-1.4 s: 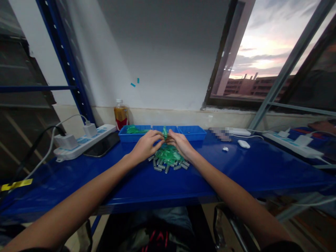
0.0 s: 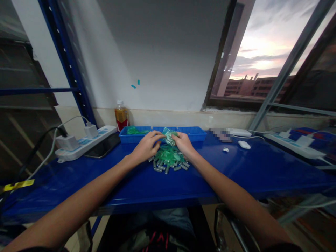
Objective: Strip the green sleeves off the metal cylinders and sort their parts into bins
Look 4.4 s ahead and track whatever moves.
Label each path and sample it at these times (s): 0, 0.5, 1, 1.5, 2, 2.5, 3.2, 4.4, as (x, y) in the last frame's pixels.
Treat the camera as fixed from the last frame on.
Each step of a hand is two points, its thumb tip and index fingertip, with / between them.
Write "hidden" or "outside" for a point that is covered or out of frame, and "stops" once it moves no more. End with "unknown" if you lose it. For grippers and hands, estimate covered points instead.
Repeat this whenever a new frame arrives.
translucent green plastic sleeve: (169, 136) (164, 138) (161, 132) (167, 137) (164, 137) (165, 138) (165, 141) (169, 136)
left hand: (161, 142)/(167, 138) (162, 135)/(161, 142) (156, 133)/(155, 134) (165, 146)/(166, 145) (160, 134)/(159, 142) (163, 138)/(160, 140) (158, 144)/(159, 142) (164, 143)/(167, 142)
right hand: (171, 135)/(169, 138) (175, 141)/(163, 137) (174, 140)/(167, 138) (169, 136)/(169, 138) (169, 135)/(168, 136) (167, 136)/(170, 140) (167, 138)/(171, 141) (172, 133)/(171, 139)

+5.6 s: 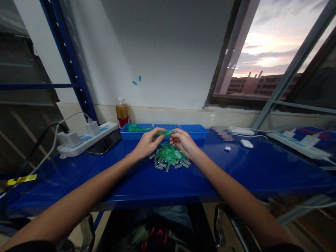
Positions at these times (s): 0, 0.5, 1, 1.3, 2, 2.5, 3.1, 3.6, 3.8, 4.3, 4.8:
translucent green plastic sleeve: (165, 133) (164, 135) (162, 135) (163, 137) (161, 132) (161, 139) (143, 116) (163, 133) (161, 141) (163, 133) (164, 135)
left hand: (164, 136)/(166, 132) (165, 133)/(164, 132) (162, 138)/(161, 129) (166, 142)/(162, 129) (155, 125)/(162, 134) (162, 137)/(162, 142) (141, 123)/(144, 123) (156, 129)/(158, 126) (160, 132)/(162, 136) (159, 133)/(159, 128) (159, 136)/(159, 136)
right hand: (171, 136)/(172, 134) (171, 138)/(171, 134) (173, 128)/(170, 133) (169, 137)/(171, 129) (170, 140)/(166, 140) (164, 144)/(163, 144) (159, 142)/(160, 144) (166, 138)/(163, 136) (161, 145)/(158, 141) (165, 134)/(169, 136) (165, 137)/(173, 139)

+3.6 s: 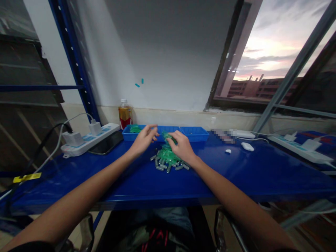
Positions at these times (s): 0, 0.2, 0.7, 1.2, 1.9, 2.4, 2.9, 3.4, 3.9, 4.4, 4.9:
translucent green plastic sleeve: (165, 135) (162, 143) (165, 134) (166, 136) (131, 120) (134, 127) hidden hidden hidden hidden hidden
translucent green plastic sleeve: hidden hidden hidden hidden hidden hidden hidden hidden (169, 141) (165, 135) (164, 137)
left hand: (158, 130)/(160, 128) (162, 134)/(163, 138) (161, 135)/(161, 130) (161, 138)/(161, 137) (124, 121)/(124, 117) (126, 130)/(132, 126) (135, 127)/(136, 126) (148, 129)/(149, 124) (165, 140)/(164, 143) (161, 134)/(159, 133) (160, 133)/(159, 135)
right hand: (168, 139)/(165, 138) (162, 146)/(160, 143) (167, 136)/(171, 138) (167, 138)/(174, 140) (169, 139)/(176, 141) (170, 139)/(175, 142) (177, 149)/(177, 145) (173, 154)/(175, 146) (166, 150)/(167, 135) (172, 136)/(171, 133) (167, 141)/(171, 143)

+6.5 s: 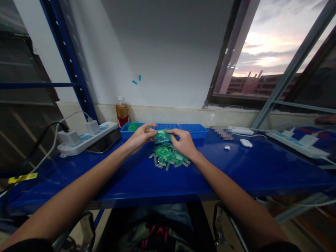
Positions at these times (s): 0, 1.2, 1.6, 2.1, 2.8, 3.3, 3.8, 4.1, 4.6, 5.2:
translucent green plastic sleeve: (162, 137) (162, 135) (160, 137) (158, 133) (157, 129) (162, 134) (164, 130) (161, 135) (170, 134) (134, 111)
left hand: (159, 132)/(158, 127) (153, 123)/(159, 132) (158, 134)/(158, 127) (157, 134)/(155, 131) (153, 131)/(152, 131) (152, 137)/(155, 138) (160, 131)/(162, 139) (156, 131)/(159, 137) (165, 141)/(168, 138) (129, 112)/(130, 112)
right hand: (171, 136)/(165, 134) (169, 139)/(166, 141) (175, 134)/(169, 134) (173, 137)/(167, 141) (172, 138)/(164, 139) (167, 136)/(164, 139) (171, 132)/(168, 135) (168, 137)/(163, 133) (170, 131)/(169, 137) (165, 141)/(161, 133)

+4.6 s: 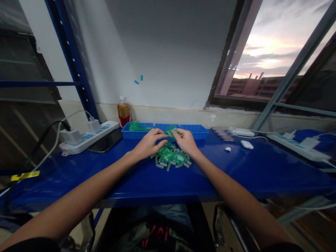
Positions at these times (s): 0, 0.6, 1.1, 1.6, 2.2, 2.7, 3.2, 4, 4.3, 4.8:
translucent green plastic sleeve: (172, 134) (136, 111) (136, 124) hidden hidden hidden hidden hidden hidden hidden
left hand: (166, 141)/(170, 138) (131, 112)/(132, 111) (131, 123)/(135, 121) (140, 122)/(135, 124) (163, 137)/(164, 135) (162, 137)/(161, 136) (163, 138)/(161, 137) (161, 138)/(161, 138) (165, 146)/(168, 147) (161, 133)/(160, 135)
right hand: (172, 131)/(170, 137) (166, 141)/(163, 133) (169, 141)/(167, 137) (175, 141)/(173, 138) (173, 137)/(171, 138) (169, 137)/(168, 138) (171, 136)/(174, 139) (175, 127)/(175, 135) (171, 136)/(171, 128) (164, 140)/(163, 137)

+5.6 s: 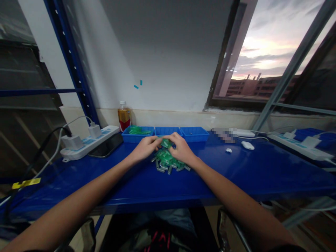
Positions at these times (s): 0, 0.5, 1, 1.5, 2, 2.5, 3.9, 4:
translucent green plastic sleeve: (166, 143) (166, 141) (165, 140) (167, 138) (159, 140) hidden hidden hidden
left hand: (163, 139)/(161, 147) (165, 149)/(172, 148) (164, 137)/(167, 146) (160, 142)/(164, 140) (160, 137)/(160, 142) unknown
right hand: (171, 147)/(161, 138) (167, 137)/(165, 140) (169, 141)/(165, 140) (169, 132)/(166, 142) (162, 149)/(160, 137) (164, 148)/(163, 142) (165, 155)/(161, 144) (167, 151)/(161, 141)

